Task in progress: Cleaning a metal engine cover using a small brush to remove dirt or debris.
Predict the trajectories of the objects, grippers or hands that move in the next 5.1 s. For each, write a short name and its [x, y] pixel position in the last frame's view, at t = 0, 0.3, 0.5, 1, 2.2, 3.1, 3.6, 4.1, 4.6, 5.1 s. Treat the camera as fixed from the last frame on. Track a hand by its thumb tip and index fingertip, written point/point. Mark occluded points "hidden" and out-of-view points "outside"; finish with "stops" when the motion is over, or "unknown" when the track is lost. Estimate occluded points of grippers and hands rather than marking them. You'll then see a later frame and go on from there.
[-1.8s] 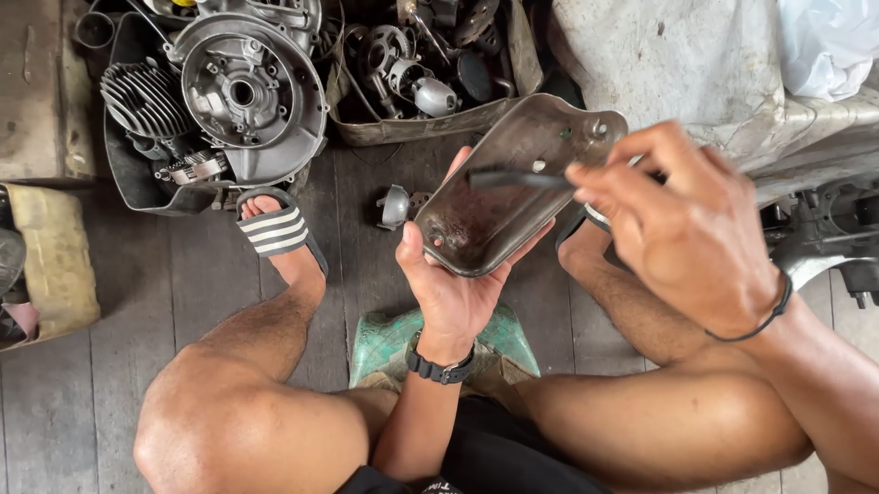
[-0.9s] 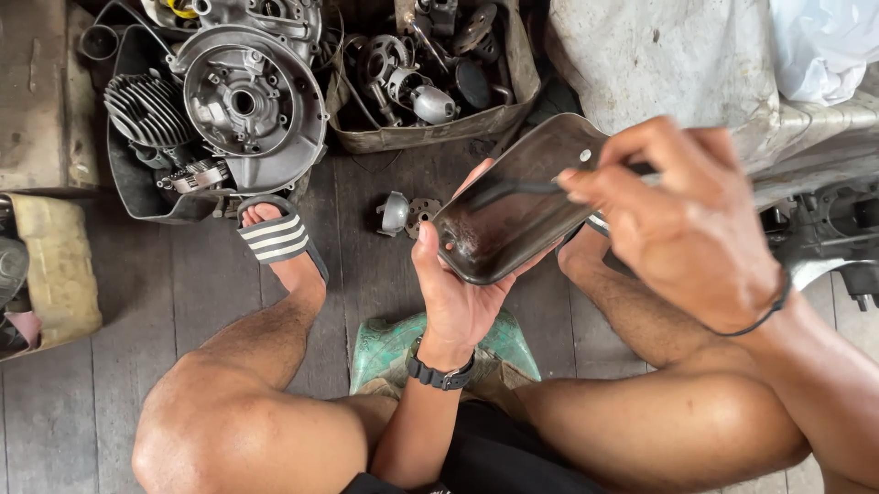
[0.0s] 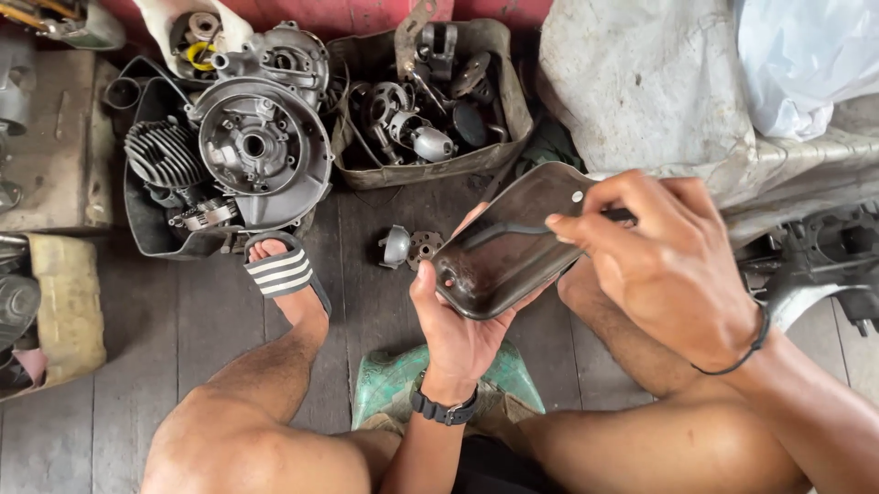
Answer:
oblong metal engine cover: [514, 240] [510, 238] [508, 233] [507, 235] [491, 230] [481, 232] [491, 232] [496, 235] stops
small black brush: [547, 228] [544, 226] [560, 215] [584, 198] [568, 207] [562, 213] [531, 242] [546, 225] [555, 222] [569, 211]
left hand: [427, 257]/[484, 209] [419, 260]/[478, 208] [416, 261]/[470, 204] [411, 261]/[467, 205] [399, 273]/[447, 204] [395, 280]/[440, 208] [403, 274]/[450, 208] stops
right hand: [596, 227]/[556, 222] [600, 225]/[556, 220] [597, 218]/[573, 208] [610, 206]/[601, 194] [588, 226]/[588, 205] [582, 232]/[581, 213] [554, 260]/[543, 235] [566, 238]/[561, 223] [580, 236]/[573, 222] [593, 223]/[586, 209]

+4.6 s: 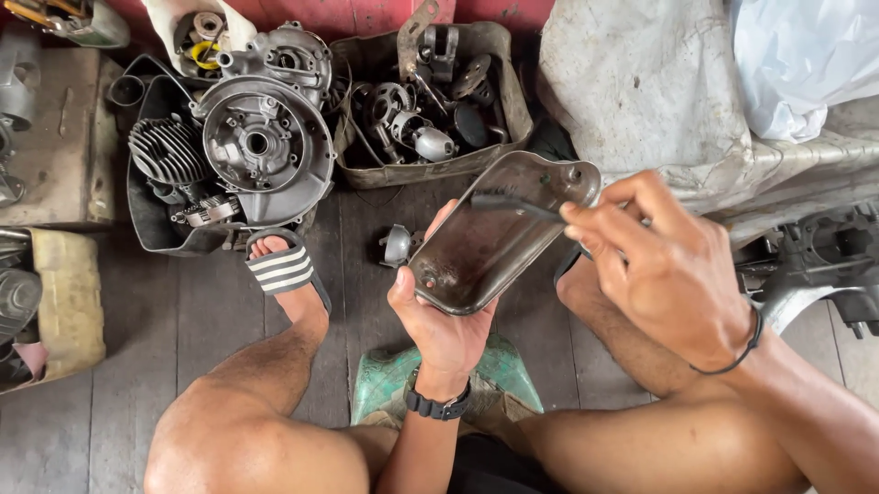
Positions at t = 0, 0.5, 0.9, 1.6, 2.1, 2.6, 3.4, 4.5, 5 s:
small black brush: [555, 215] [569, 204] [538, 222] [560, 207] [549, 226] [570, 225] [569, 220] [556, 218] [566, 210]
left hand: [403, 263]/[454, 206] [403, 260]/[457, 205] [395, 256]/[449, 203] [405, 265]/[453, 198] [402, 268]/[450, 202] [411, 268]/[465, 205] [418, 269]/[473, 206] [402, 267]/[457, 203] [406, 268]/[460, 204]
right hand: [580, 229]/[573, 215] [593, 216]/[586, 202] [570, 234]/[550, 220] [579, 221]/[574, 202] [572, 240]/[560, 222] [593, 234]/[582, 219] [591, 230]/[579, 212] [580, 226]/[568, 209] [593, 216]/[574, 203]

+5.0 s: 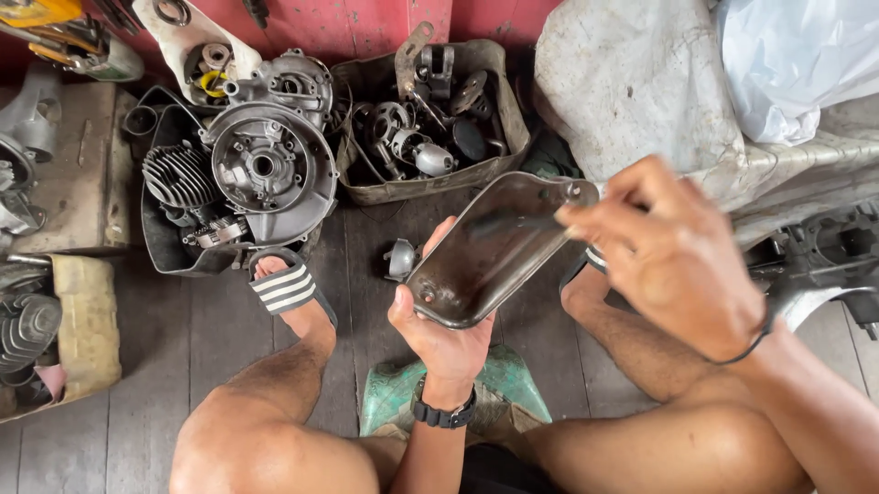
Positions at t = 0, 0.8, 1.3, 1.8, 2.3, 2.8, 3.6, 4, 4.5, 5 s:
oblong metal engine cover: [494, 248] [494, 247] [496, 248] [493, 250] [492, 249] [482, 247] [470, 240] stops
small black brush: [555, 224] [558, 221] [566, 216] [571, 211] [566, 212] [560, 217] [547, 214] [541, 231] [542, 230] [549, 225]
left hand: [401, 284]/[453, 221] [401, 283]/[453, 221] [402, 283]/[457, 221] [399, 285]/[454, 223] [399, 281]/[450, 221] [390, 282]/[441, 220] [382, 282]/[430, 221] stops
right hand: [581, 229]/[562, 218] [588, 225]/[570, 214] [593, 217]/[577, 204] [597, 215]/[582, 202] [590, 221]/[579, 202] [582, 227]/[577, 211] [562, 232]/[566, 213] [559, 244]/[555, 226] [562, 244]/[556, 225] [564, 241]/[565, 218]

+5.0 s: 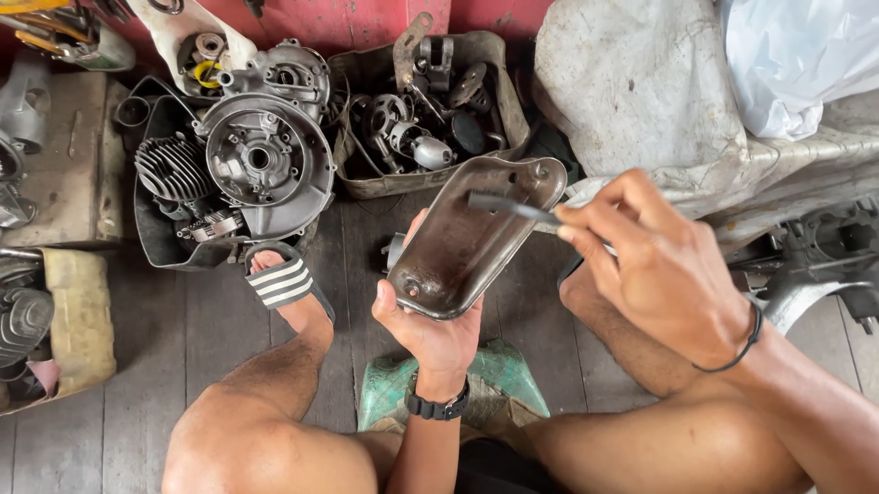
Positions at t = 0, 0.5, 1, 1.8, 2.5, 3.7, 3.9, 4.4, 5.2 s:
oblong metal engine cover: [471, 235] [473, 235] [471, 233] [474, 235] [494, 240] [494, 244] [492, 244] [469, 236] [466, 237]
small black brush: [551, 218] [546, 212] [553, 207] [530, 235] [546, 226] [529, 257] [553, 233] [531, 266] [524, 303]
left hand: [381, 279]/[430, 216] [383, 278]/[432, 215] [381, 279]/[430, 213] [384, 280]/[429, 213] [410, 278]/[460, 213] [420, 289]/[463, 220] [419, 294]/[458, 221] [427, 323]/[447, 234] [435, 331]/[448, 243]
right hand: [566, 235]/[566, 211] [561, 231]/[566, 207] [567, 228]/[572, 204] [547, 251]/[545, 228] [564, 238]/[555, 210] [576, 252]/[537, 247] [586, 229]/[563, 222] [555, 286]/[538, 263] [544, 325]/[525, 296]

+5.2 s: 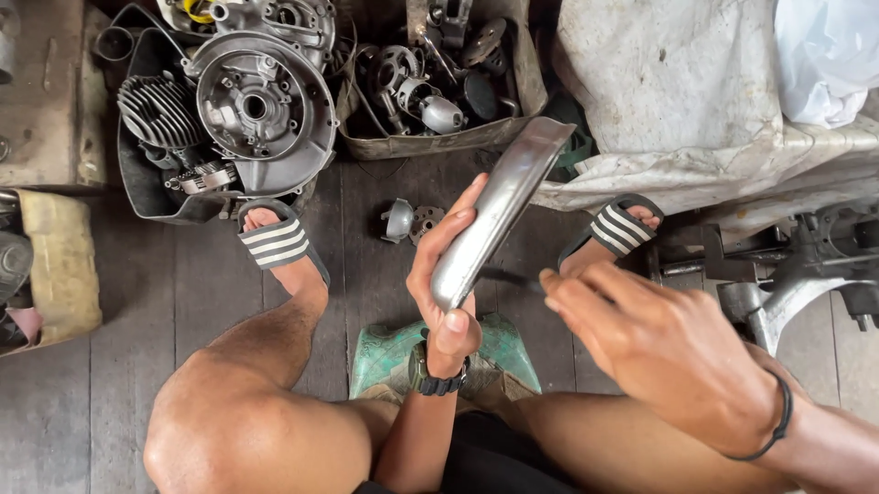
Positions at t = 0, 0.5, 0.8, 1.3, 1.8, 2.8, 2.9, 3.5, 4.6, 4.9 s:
small black brush: [545, 287] [557, 259] [560, 251] [590, 222] [599, 209] [607, 209] [603, 208] [570, 242] [580, 228] [585, 231]
left hand: [458, 314]/[474, 217] [462, 313]/[474, 214] [465, 312]/[476, 216] [476, 320]/[490, 222] [473, 324]/[485, 222] [470, 323]/[482, 221] [472, 320]/[486, 221] [469, 320]/[485, 221] [468, 325]/[482, 222] [468, 327]/[481, 223]
right hand: [565, 311]/[547, 279] [576, 280]/[575, 260] [577, 278]/[572, 253] [607, 248]/[601, 226] [614, 230]/[617, 220] [615, 222]/[620, 215] [607, 237]/[610, 226] [585, 268]/[580, 245] [594, 252]/[591, 232] [599, 257]/[597, 235]

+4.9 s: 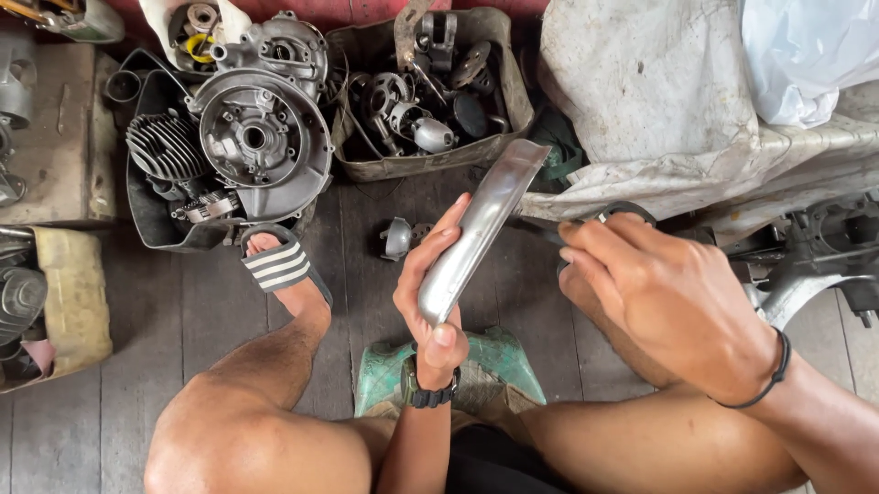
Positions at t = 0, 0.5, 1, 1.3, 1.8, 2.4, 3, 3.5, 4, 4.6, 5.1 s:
oblong metal engine cover: [481, 229] [481, 229] [479, 228] [479, 229] [482, 229] [481, 229] [482, 227] [474, 227] [454, 222] [450, 221] [446, 221]
small black brush: [562, 237] [566, 233] [585, 207] [583, 220] [586, 211] [592, 208] [563, 246] [563, 235] [533, 274] [525, 290] [523, 288]
left hand: [446, 331]/[459, 234] [444, 333]/[458, 235] [446, 328]/[459, 234] [443, 328]/[459, 233] [443, 329]/[459, 233] [444, 332]/[457, 236] [445, 327]/[458, 231] [438, 329]/[449, 233] [420, 324]/[422, 225] [424, 325]/[419, 231] [421, 327]/[416, 231]
right hand: [576, 262]/[573, 240] [578, 256]/[578, 241] [591, 228]/[599, 219] [595, 238]/[595, 228] [593, 226]/[596, 213] [599, 223]/[608, 212] [572, 271]/[571, 243] [580, 258]/[576, 239] [549, 294]/[543, 274] [543, 312]/[543, 302] [540, 309]/[536, 293]

